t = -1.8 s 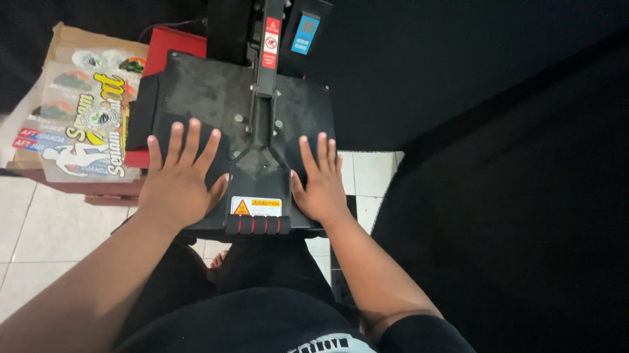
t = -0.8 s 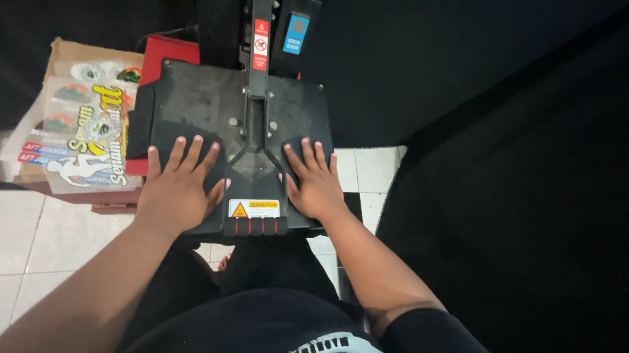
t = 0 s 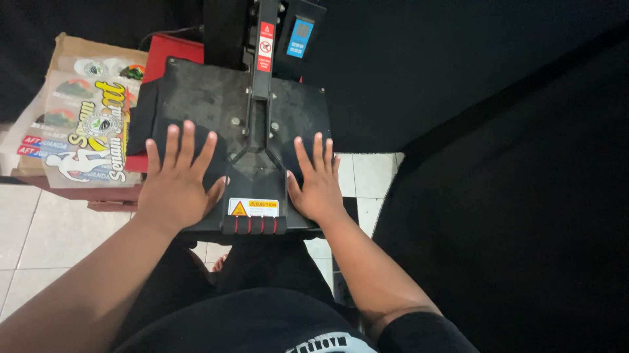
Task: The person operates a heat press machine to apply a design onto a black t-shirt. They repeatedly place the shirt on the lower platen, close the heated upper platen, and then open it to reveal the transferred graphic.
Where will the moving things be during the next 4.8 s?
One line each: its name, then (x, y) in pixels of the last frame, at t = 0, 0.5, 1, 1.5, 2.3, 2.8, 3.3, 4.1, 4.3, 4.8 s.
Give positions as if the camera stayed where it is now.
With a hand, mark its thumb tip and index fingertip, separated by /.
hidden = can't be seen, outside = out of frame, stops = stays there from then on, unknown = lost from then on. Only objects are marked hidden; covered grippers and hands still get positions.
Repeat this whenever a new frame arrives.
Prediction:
left hand: (224, 177)/(212, 132) (227, 177)/(217, 144) (228, 180)/(219, 145) (225, 180)/(218, 147) (226, 184)/(222, 157) (206, 158)/(191, 131) (193, 153)/(147, 135) (230, 195)/(217, 160) (229, 193)/(221, 161) (228, 190)/(221, 159)
right hand: (288, 174)/(298, 139) (282, 176)/(289, 146) (286, 176)/(291, 145) (283, 180)/(285, 152) (288, 183)/(302, 155) (287, 184)/(302, 155) (289, 184)/(304, 155) (287, 186)/(296, 156) (289, 188)/(288, 159) (281, 200)/(280, 171)

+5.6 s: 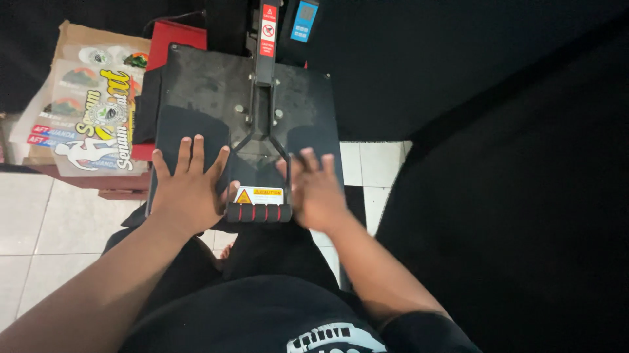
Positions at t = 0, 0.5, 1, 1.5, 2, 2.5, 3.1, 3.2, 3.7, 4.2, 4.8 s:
left hand: (234, 183)/(227, 147) (237, 187)/(229, 154) (257, 221)/(270, 184) (227, 178)/(204, 141) (231, 171)/(212, 133) (232, 175)/(219, 135) (229, 173)/(217, 137) (231, 174)/(217, 139) (232, 174)/(218, 137) (231, 203)/(220, 156) (225, 214)/(214, 167)
right hand: (295, 189)/(278, 164) (304, 178)/(301, 152) (305, 177)/(301, 152) (303, 178)/(301, 152) (291, 184)/(296, 149) (291, 186)/(296, 151) (283, 170)/(298, 139) (281, 185)/(300, 150) (276, 174)/(298, 141) stops

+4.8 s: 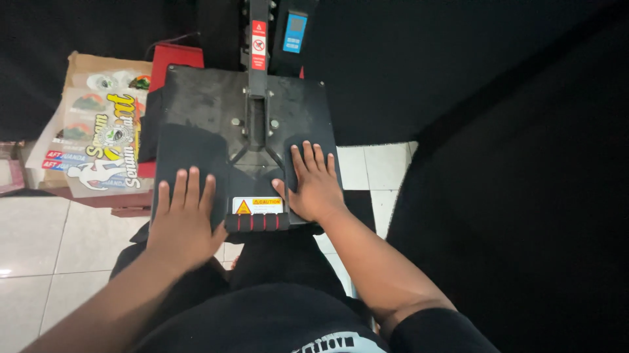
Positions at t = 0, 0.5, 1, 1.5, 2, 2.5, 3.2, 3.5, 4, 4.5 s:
left hand: (224, 223)/(211, 177) (235, 192)/(210, 146) (227, 183)/(208, 148) (218, 180)/(205, 150) (219, 180)/(205, 149) (222, 179)/(208, 149) (221, 180)/(207, 147) (221, 180)/(208, 148) (220, 183)/(206, 149) (214, 198)/(207, 166)
right hand: (273, 181)/(294, 148) (272, 180)/(293, 148) (308, 169)/(300, 163) (277, 225)/(270, 214) (269, 217)/(266, 214) (260, 236)/(252, 208) (270, 229)/(273, 212) (274, 228)/(275, 213) (332, 195)/(324, 178) (340, 214)/(333, 210)

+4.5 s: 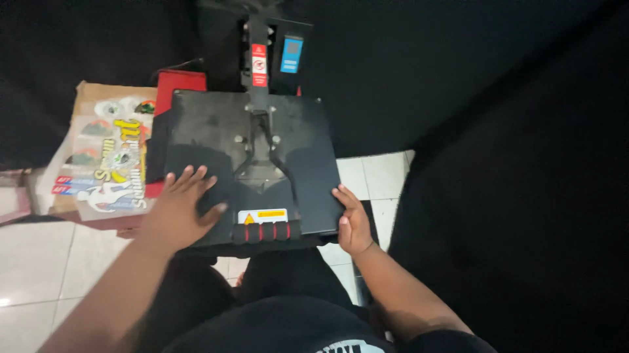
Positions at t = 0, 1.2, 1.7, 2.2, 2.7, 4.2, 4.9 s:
black heat press upper platen with handle: (249, 163) (256, 155) (252, 102) (247, 102) (254, 95) stops
left hand: (221, 209)/(214, 178) (150, 206)/(166, 211) (121, 97)/(145, 96) (118, 149)/(100, 123) (202, 231)/(197, 205) (195, 231)/(191, 216) (195, 232)/(189, 215)
right hand: (343, 219)/(337, 216) (372, 190)/(356, 172) (381, 103)/(362, 113) (410, 151)/(420, 131) (285, 216)/(279, 195) (289, 221)/(282, 207) (289, 222)/(284, 207)

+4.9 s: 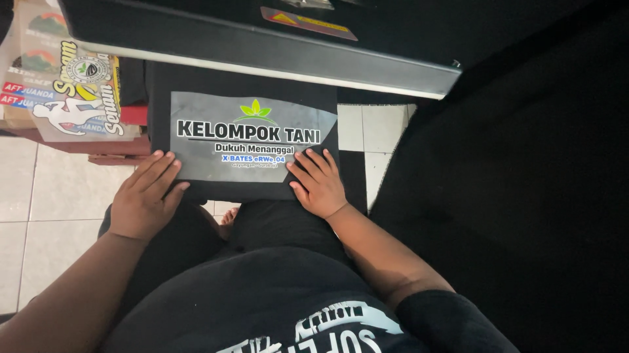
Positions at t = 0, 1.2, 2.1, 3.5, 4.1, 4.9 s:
black heat press upper platen with handle: (270, 20) (270, 20) (270, 20) (250, 102) (252, 99) (249, 97)
left hand: (186, 183)/(179, 164) (185, 184)/(172, 160) (118, 141)/(111, 158) (161, 161)/(127, 141) (162, 162)/(133, 154) (227, 134)/(196, 97)
right hand: (292, 182)/(287, 165) (291, 183)/(291, 163) (385, 138)/(380, 130) (353, 171)/(363, 175) (346, 171)/(356, 178) (300, 145)/(313, 112)

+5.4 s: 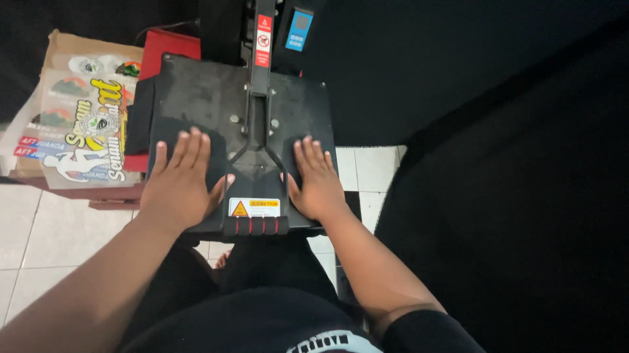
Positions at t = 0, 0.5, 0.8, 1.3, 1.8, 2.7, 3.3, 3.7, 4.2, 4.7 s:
left hand: (229, 181)/(205, 138) (226, 179)/(207, 140) (229, 180)/(196, 129) (227, 182)/(204, 143) (227, 181)/(203, 144) (225, 181)/(206, 145) (224, 179)/(193, 133) (227, 183)/(203, 146) (226, 181)/(203, 145) (225, 180)/(195, 133)

